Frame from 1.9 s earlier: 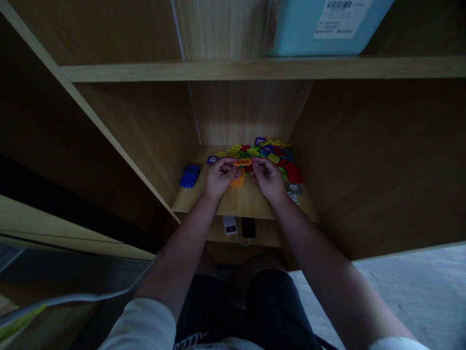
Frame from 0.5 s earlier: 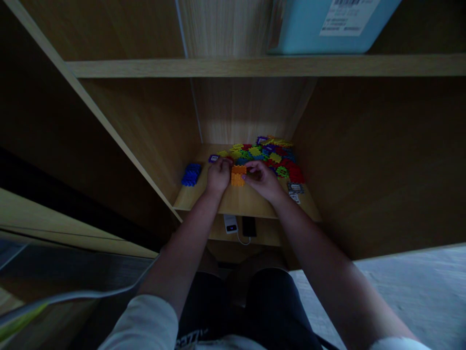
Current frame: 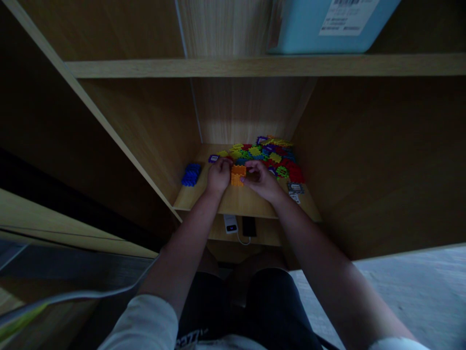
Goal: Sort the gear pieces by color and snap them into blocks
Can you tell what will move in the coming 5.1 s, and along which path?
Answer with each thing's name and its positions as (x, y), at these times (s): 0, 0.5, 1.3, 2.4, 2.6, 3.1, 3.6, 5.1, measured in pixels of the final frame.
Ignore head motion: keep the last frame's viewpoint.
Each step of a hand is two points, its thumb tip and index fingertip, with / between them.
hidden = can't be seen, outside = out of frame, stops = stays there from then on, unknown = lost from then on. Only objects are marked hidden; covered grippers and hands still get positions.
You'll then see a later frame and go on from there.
orange gear block stack: (237, 179) (238, 175) (222, 179) (185, 187) stops
left hand: (225, 162)/(231, 164) (221, 157)/(226, 161) (230, 298)/(229, 301) (231, 317)/(228, 312) stops
right hand: (241, 179)/(246, 166) (240, 187)/(244, 167) (225, 192)/(229, 171) (193, 196)/(195, 180) (192, 197)/(194, 182) (189, 197)/(194, 186) (189, 197)/(192, 194) (184, 195)/(192, 178)

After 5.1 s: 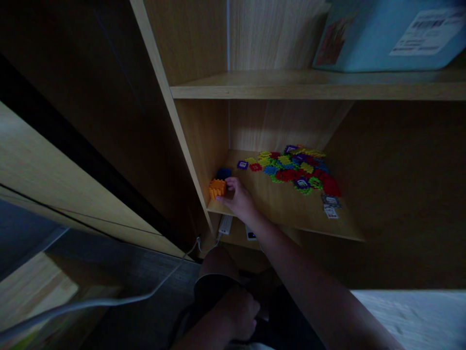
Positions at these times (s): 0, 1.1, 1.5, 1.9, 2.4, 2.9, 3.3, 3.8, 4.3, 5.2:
orange gear block stack: (217, 189) (216, 190) (216, 190) (216, 190) (216, 190) (230, 193) (267, 186) (276, 180) stops
left hand: (257, 327)/(252, 316) (264, 325)/(264, 309) (255, 285)/(264, 280) (240, 244)/(244, 246) (245, 285)/(253, 289) (245, 288)/(250, 292) (248, 292)/(254, 297) (259, 190)/(261, 189) (251, 161)/(255, 166) (279, 195)/(268, 171)

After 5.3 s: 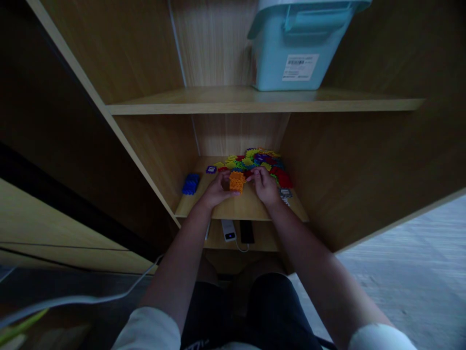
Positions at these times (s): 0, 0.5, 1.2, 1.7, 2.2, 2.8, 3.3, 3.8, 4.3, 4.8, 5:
right hand: (255, 171)/(251, 172) (255, 172)/(250, 175) (256, 171)/(251, 175) (255, 171)/(250, 175) (254, 171)/(250, 176) (249, 175)/(248, 177) (237, 191)/(242, 174) (238, 189)/(242, 175) stops

